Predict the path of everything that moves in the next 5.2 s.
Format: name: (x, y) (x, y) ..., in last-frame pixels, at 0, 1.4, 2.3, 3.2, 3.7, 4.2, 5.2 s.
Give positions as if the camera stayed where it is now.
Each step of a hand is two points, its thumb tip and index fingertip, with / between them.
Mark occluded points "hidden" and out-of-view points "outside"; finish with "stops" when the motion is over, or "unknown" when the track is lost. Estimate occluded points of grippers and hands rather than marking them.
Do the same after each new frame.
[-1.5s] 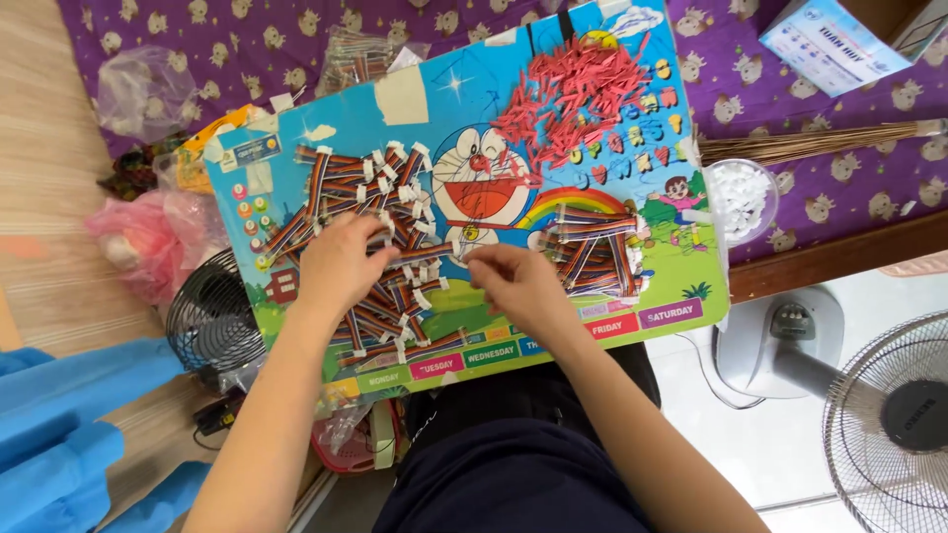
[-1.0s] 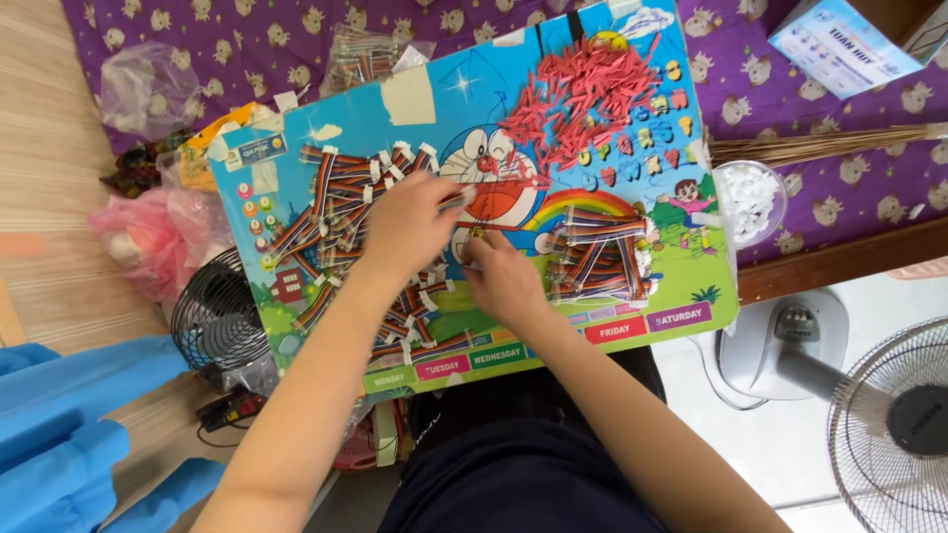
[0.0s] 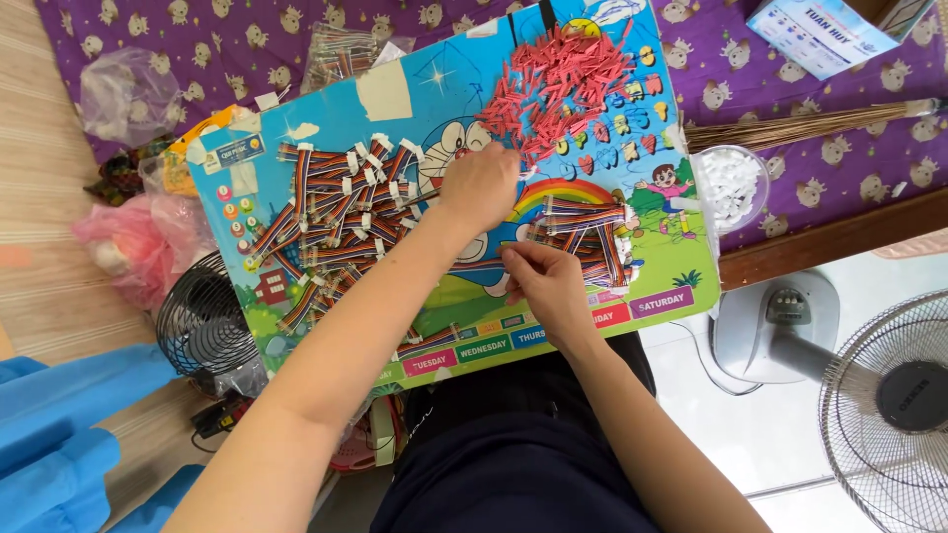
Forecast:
ribbon cable with white connector: (432, 194) (450, 287) (464, 294) hidden hidden hidden hidden
multicolored ribbon cable: (477, 265) (466, 297) (472, 303) hidden hidden hidden hidden
ribbon cable with white connector: hidden hidden hidden (442, 248) (429, 189) (458, 234) (459, 279)
multicolored ribbon cable: hidden hidden hidden (454, 265) (458, 264) (469, 260) (473, 287)
left hand: (511, 178)/(510, 173) (484, 294)/(493, 271) (488, 307)/(497, 281) (462, 258)/(461, 249) (443, 207)/(430, 205) (476, 240)/(484, 233) (494, 290)/(498, 275)
right hand: (504, 255)/(499, 249) (496, 279)/(486, 284) (496, 302)/(487, 294) (476, 273)/(473, 250) (489, 254)/(485, 244) (484, 243)/(481, 239) (500, 278)/(487, 278)

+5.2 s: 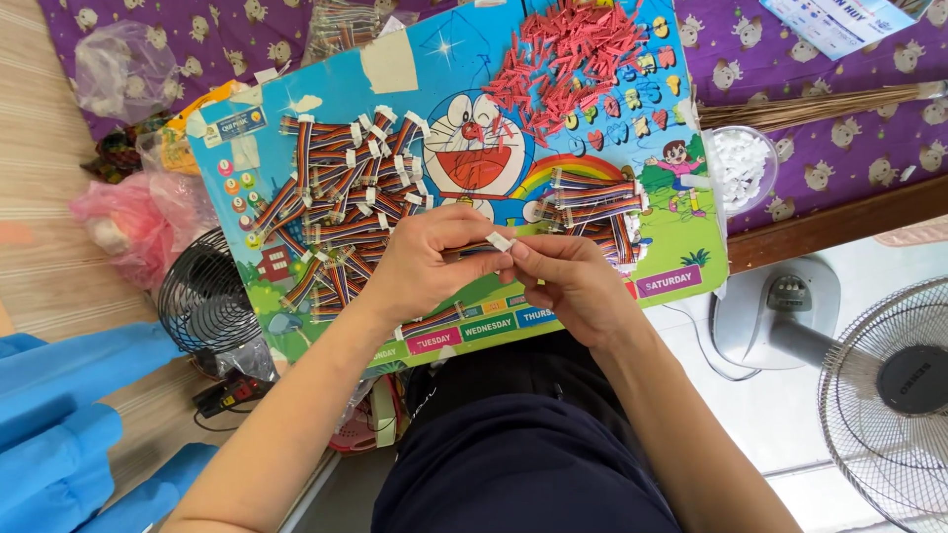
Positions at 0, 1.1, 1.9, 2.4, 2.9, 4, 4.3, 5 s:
ribbon cable with white connector: (471, 249) (478, 264) (603, 210) stops
multicolored ribbon cable: (483, 259) (484, 272) (604, 214) stops
ribbon cable with white connector: hidden hidden (444, 321) (457, 312) (463, 302) (466, 141) (500, 229) (488, 264)
multicolored ribbon cable: (430, 321) (430, 321) hidden hidden (478, 326) (486, 280) (493, 270) (491, 272)
left hand: (508, 260)/(512, 244) (501, 269)/(513, 246) (451, 333)/(445, 318) (462, 322)/(453, 308) (464, 314)/(463, 283) (477, 165)/(474, 154) (513, 233)/(532, 214) (508, 274)/(522, 252)
right hand: (512, 249)/(498, 250) (512, 264)/(505, 250) (637, 211)/(634, 224) (532, 301)/(526, 307) (491, 338)/(487, 343) (519, 271)/(514, 265) (537, 232)/(511, 247) (525, 271)/(533, 240)

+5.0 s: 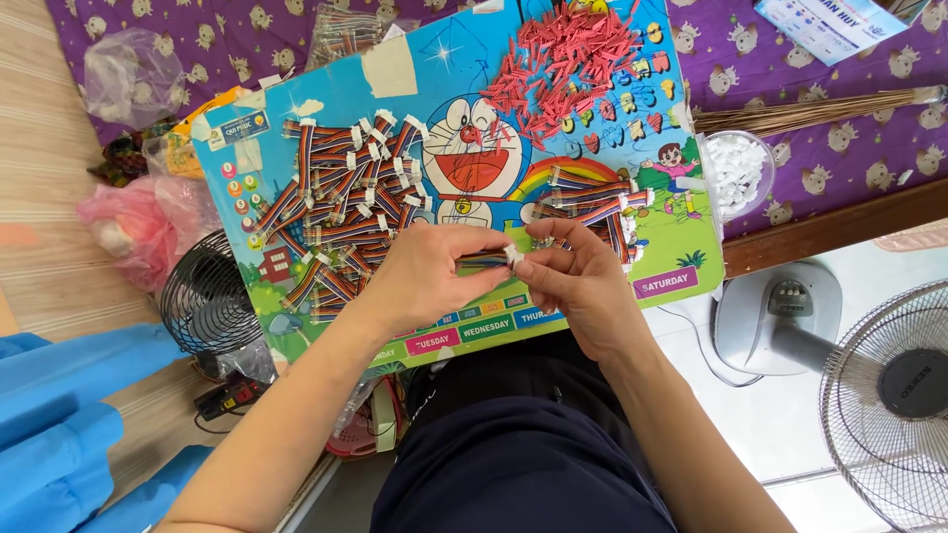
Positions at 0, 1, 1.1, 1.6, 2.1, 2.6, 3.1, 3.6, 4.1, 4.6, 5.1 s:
ribbon cable with white connector: (483, 259) (479, 271) (480, 268) (602, 215) (597, 198) stops
multicolored ribbon cable: (486, 268) (485, 280) (486, 277) (602, 220) (597, 202) stops
ribbon cable with white connector: hidden hidden hidden (398, 247) (401, 270) (437, 173) (467, 158) (470, 225) (463, 237) (456, 241) (457, 248)
multicolored ribbon cable: hidden hidden hidden hidden hidden (477, 251) (478, 248) (493, 267) (508, 278) (504, 243) (494, 250)
left hand: (502, 270)/(516, 249) (504, 277)/(515, 254) (506, 277)/(517, 254) (412, 253)/(409, 242) (418, 288)/(413, 268) (463, 192)/(457, 181) (483, 175)/(476, 164) (489, 220)/(509, 218) (492, 242)/(500, 222) (480, 246)/(488, 221) (490, 257)/(494, 228)
right hand: (520, 267)/(528, 237) (510, 274)/(502, 262) (512, 275)/(501, 263) (640, 217)/(637, 224) (588, 218)/(584, 219) (494, 241)/(488, 221) (504, 226)/(499, 220) (505, 228)/(494, 237) (504, 231)/(496, 231) (501, 240)/(503, 222) (495, 241)/(489, 236)

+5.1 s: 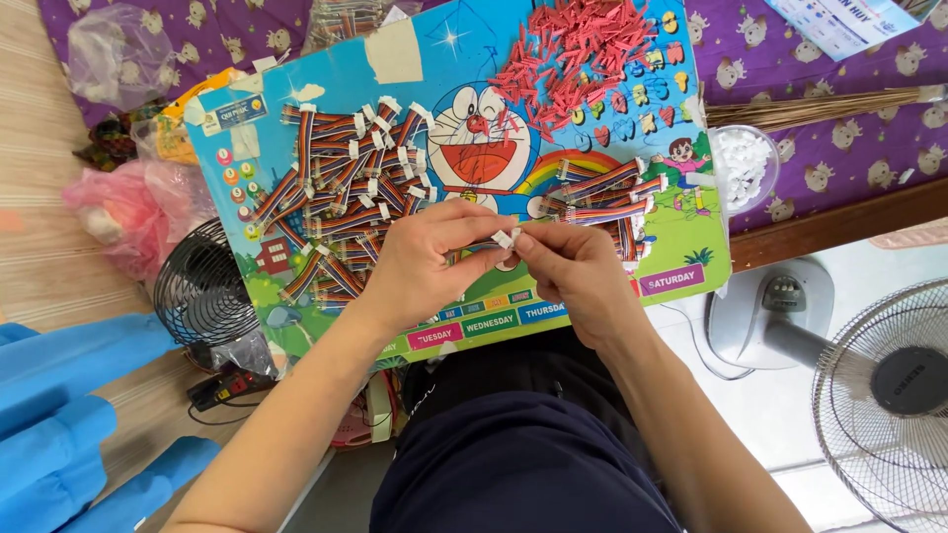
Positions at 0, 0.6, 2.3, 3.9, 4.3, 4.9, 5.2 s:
ribbon cable with white connector: hidden hidden (395, 182) (471, 141) (479, 141) hidden hidden
left hand: (511, 257)/(516, 227) (506, 258)/(522, 236) (429, 191)/(426, 187) (486, 153)/(488, 165) (486, 160)/(479, 153) (356, 258)/(359, 219) (370, 252)/(370, 219)

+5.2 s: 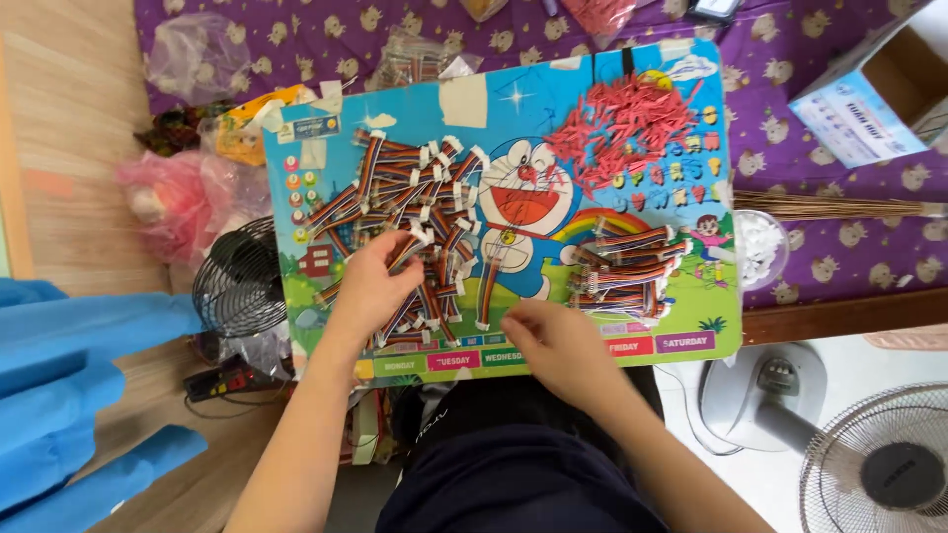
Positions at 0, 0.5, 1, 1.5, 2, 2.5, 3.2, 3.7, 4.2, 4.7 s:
multicolored ribbon cable: (487, 293) (502, 282) (541, 278) (554, 290) (557, 308) (593, 305) (642, 284) hidden hidden hidden
ribbon cable with white connector: (406, 252) (447, 259) (527, 270) (548, 281) (554, 304) (578, 299) (640, 280) hidden hidden hidden
ribbon cable with white connector: hidden hidden hidden hidden hidden hidden (457, 233) (512, 211) (564, 200) (526, 258)
multicolored ribbon cable: hidden hidden hidden hidden hidden hidden hidden (518, 250) (560, 248) (525, 269)
left hand: (418, 270)/(421, 241) (474, 276)/(473, 261) (559, 289)/(560, 276) (575, 306)/(579, 284) (592, 310)/(596, 289) (612, 306)/(612, 279) (477, 250)/(461, 239) (533, 221)/(534, 217) (574, 208)/(567, 201) (546, 273)/(551, 254)
right hand: (499, 335)/(498, 332) (504, 303)/(509, 287) (557, 288)/(549, 287) (579, 308)/(583, 277) (582, 301)/(563, 294) (611, 303)/(594, 288) (673, 277)/(679, 298) (551, 247)/(545, 235) (584, 235)/(578, 230) (552, 272)/(547, 259)

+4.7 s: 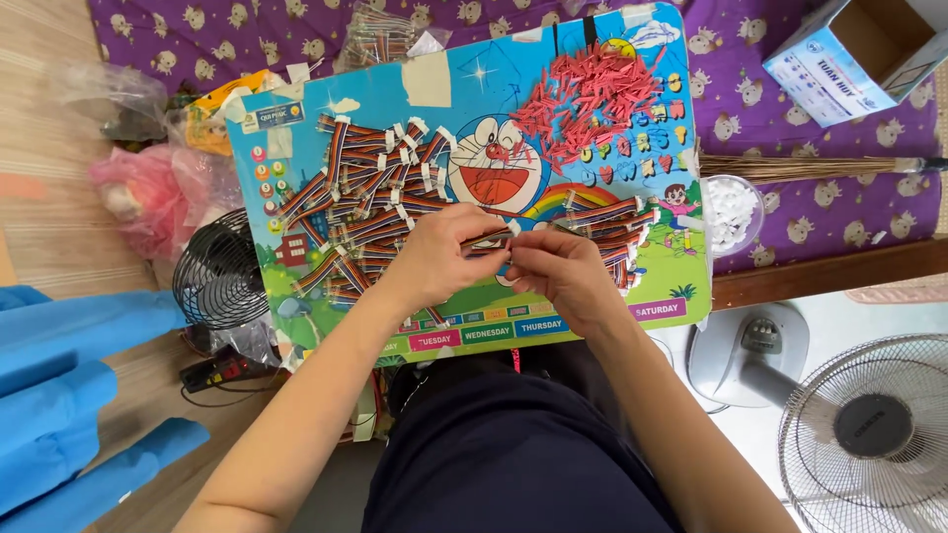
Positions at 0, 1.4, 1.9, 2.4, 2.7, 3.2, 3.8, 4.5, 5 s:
ribbon cable with white connector: (486, 240) (536, 248) (521, 219) (561, 239) (561, 231) (556, 237) (563, 243) (554, 246) (542, 235)
multicolored ribbon cable: (489, 250) (536, 253) (521, 224) (559, 244) (559, 237) (554, 243) (563, 247) (554, 250) (542, 239)
ribbon cable with white connector: hidden (375, 195) (381, 168) (501, 136) (506, 143) (481, 211) (474, 232) (470, 243) (465, 235)
multicolored ribbon cable: hidden hidden hidden (493, 236) (495, 226) (491, 232) (483, 243) (479, 250) (471, 242)
left hand: (506, 253)/(510, 235) (415, 203)/(402, 195) (399, 185)/(399, 170) (509, 144)/(496, 144) (522, 152)/(516, 144) (510, 221)/(512, 205) (504, 235)/(508, 214) (495, 235)/(508, 214) (489, 236)/(499, 211)
right hand: (514, 252)/(510, 239) (539, 235)/(527, 240) (478, 207)/(483, 199) (527, 214)/(523, 213) (530, 192)/(522, 200) (514, 214)/(518, 222) (509, 226)/(506, 233) (504, 242)/(499, 244) (493, 231)/(489, 235)

